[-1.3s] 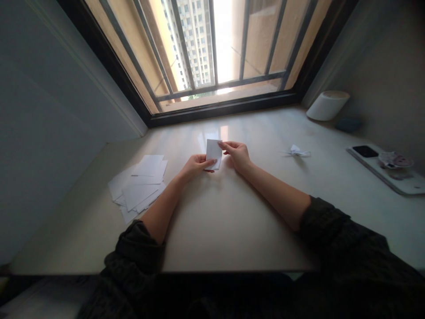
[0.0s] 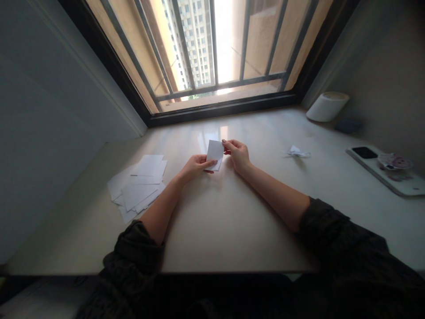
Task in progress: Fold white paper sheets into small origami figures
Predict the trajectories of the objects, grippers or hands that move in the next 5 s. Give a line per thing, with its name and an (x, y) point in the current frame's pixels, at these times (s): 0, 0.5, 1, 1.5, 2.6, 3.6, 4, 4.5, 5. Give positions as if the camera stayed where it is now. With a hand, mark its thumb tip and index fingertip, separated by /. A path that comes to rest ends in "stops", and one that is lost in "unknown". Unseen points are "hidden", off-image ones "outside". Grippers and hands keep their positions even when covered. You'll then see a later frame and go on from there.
folded white paper: (214, 155) (215, 155) (207, 149) (205, 158) (184, 150) (182, 149) (201, 155) (204, 153) (209, 146)
left hand: (217, 162)/(217, 165) (217, 162)/(218, 165) (211, 154)/(212, 152) (209, 151)/(210, 154) (187, 141)/(187, 143) (186, 140)/(186, 141) (208, 148)/(206, 150) (186, 140)/(188, 142) (206, 148)/(208, 149)
right hand: (223, 140)/(224, 148) (226, 137)/(226, 145) (214, 149)/(215, 156) (211, 153)/(216, 161) (209, 160)/(213, 165) (210, 158)/(211, 160) (208, 156)/(210, 162) (210, 155)/(210, 159) (210, 153)/(211, 143)

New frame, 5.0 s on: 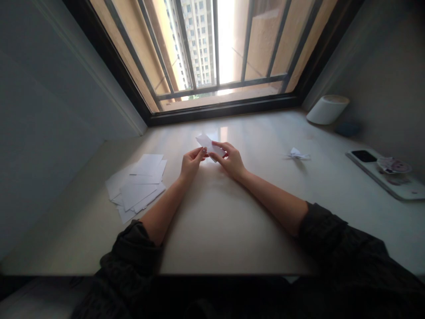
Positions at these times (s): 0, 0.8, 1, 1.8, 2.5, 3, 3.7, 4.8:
left hand: (207, 148)/(209, 150) (206, 150)/(206, 150) (204, 150)/(203, 151) (201, 154)/(209, 146) (200, 147)/(199, 144) (202, 147)/(188, 138) (203, 147)/(198, 140) (201, 148)/(201, 145)
right hand: (210, 154)/(211, 144) (219, 146)/(214, 145) (224, 141)/(221, 145) (224, 142)/(224, 137) (223, 141)/(222, 139) (218, 146)/(221, 138) (214, 151)/(213, 145) (211, 154)/(211, 146)

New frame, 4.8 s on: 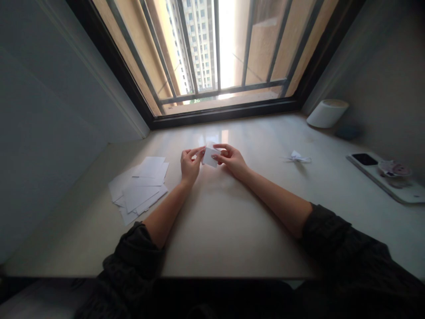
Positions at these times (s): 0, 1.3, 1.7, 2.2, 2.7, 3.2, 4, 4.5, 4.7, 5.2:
left hand: (203, 151)/(203, 148) (211, 154)/(211, 150) (209, 153)/(210, 151) (210, 153)/(210, 152) (216, 160)/(215, 159) (214, 157)/(215, 159) (216, 159)/(217, 161) (211, 155)/(213, 156) stops

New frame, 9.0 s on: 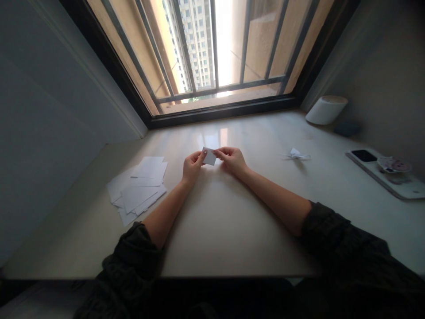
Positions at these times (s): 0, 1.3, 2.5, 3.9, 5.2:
left hand: (206, 151)/(210, 156) (206, 151)/(210, 154) (212, 156)/(212, 159) (214, 157)/(213, 163) (214, 158)/(212, 165)

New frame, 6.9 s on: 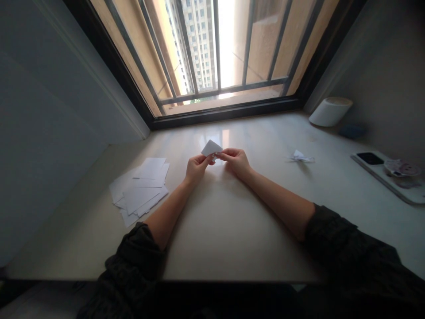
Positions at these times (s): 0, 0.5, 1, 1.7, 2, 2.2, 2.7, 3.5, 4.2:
folded white paper: (212, 150) (211, 151) (212, 150) (213, 151) (212, 152) (212, 152) (215, 149) (216, 157) (210, 159)
left hand: (214, 156)/(214, 161) (212, 156)/(212, 163) (212, 155)/(212, 160) (208, 153)/(209, 161) (205, 152)/(208, 158) (205, 152)/(208, 158) (207, 152)/(210, 157) (214, 157)/(212, 164) (209, 154)/(210, 157)
right hand: (217, 153)/(218, 156) (234, 138)/(233, 144) (218, 150)/(219, 156) (211, 159)/(213, 164) (210, 160)/(213, 164) (210, 160)/(213, 165) (213, 156)/(215, 162) (217, 157)/(217, 145) (214, 157)/(214, 154)

